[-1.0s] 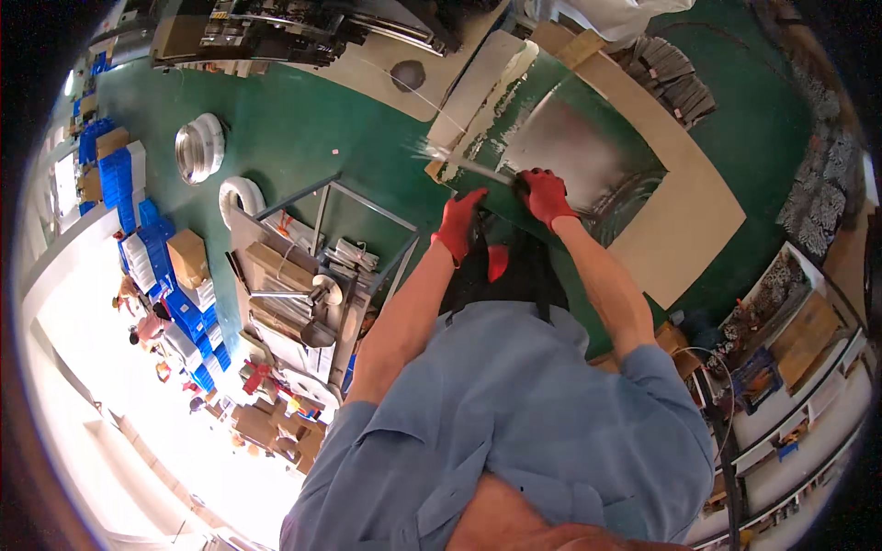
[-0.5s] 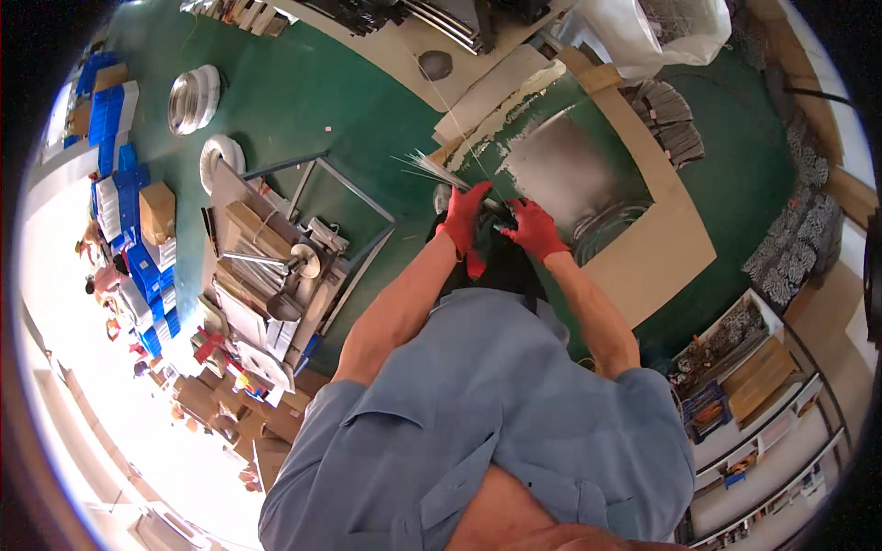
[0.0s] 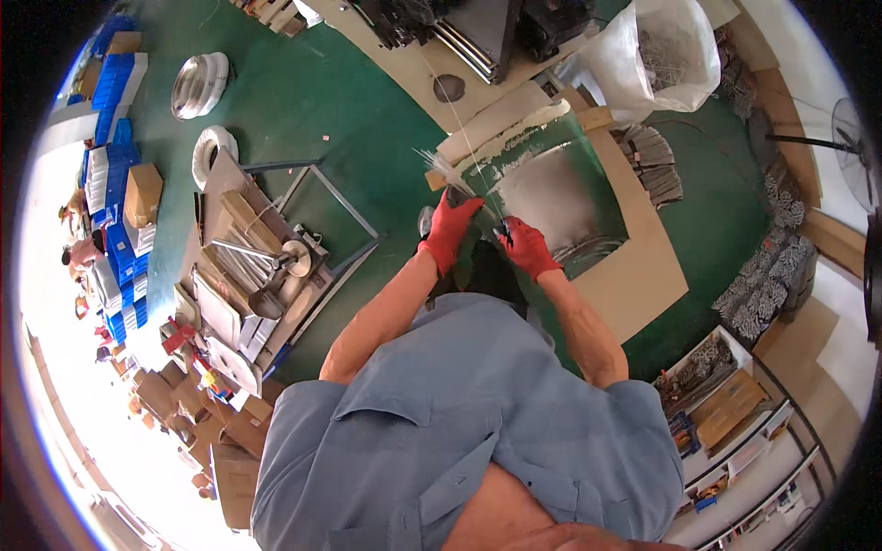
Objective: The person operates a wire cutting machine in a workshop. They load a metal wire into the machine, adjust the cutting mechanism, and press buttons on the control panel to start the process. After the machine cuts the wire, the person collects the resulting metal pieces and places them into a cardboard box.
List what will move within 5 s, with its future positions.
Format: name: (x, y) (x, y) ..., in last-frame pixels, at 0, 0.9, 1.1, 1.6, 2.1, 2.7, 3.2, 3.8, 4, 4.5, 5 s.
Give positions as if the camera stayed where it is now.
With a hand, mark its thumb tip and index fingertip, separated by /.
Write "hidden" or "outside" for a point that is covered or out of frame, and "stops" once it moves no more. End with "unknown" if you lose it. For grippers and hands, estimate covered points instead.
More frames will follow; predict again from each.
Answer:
bundle of cut metal wires: (488, 215) (555, 259) (581, 285) (608, 296) (507, 234) (250, 278) (182, 347) (162, 329) (171, 314) (201, 302) (202, 297)
left hand: (476, 199)/(469, 190) (547, 243)/(554, 244) (568, 272)/(577, 275) (592, 292)/(599, 283) (473, 242)/(481, 223) (231, 306)/(220, 277) (184, 356)/(173, 348) (159, 347)/(151, 339) (169, 333)/(162, 326) (198, 317)/(188, 310) (197, 311)/(183, 306)
right hand: (500, 234)/(506, 219) (565, 281)/(570, 277) (592, 308)/(596, 301) (625, 314)/(629, 297) (549, 255)/(535, 227) (289, 269)/(278, 262) (208, 342)/(195, 335) (188, 328)/(184, 323) (199, 315)/(194, 309) (223, 306)/(220, 295) (220, 290)/(217, 288)

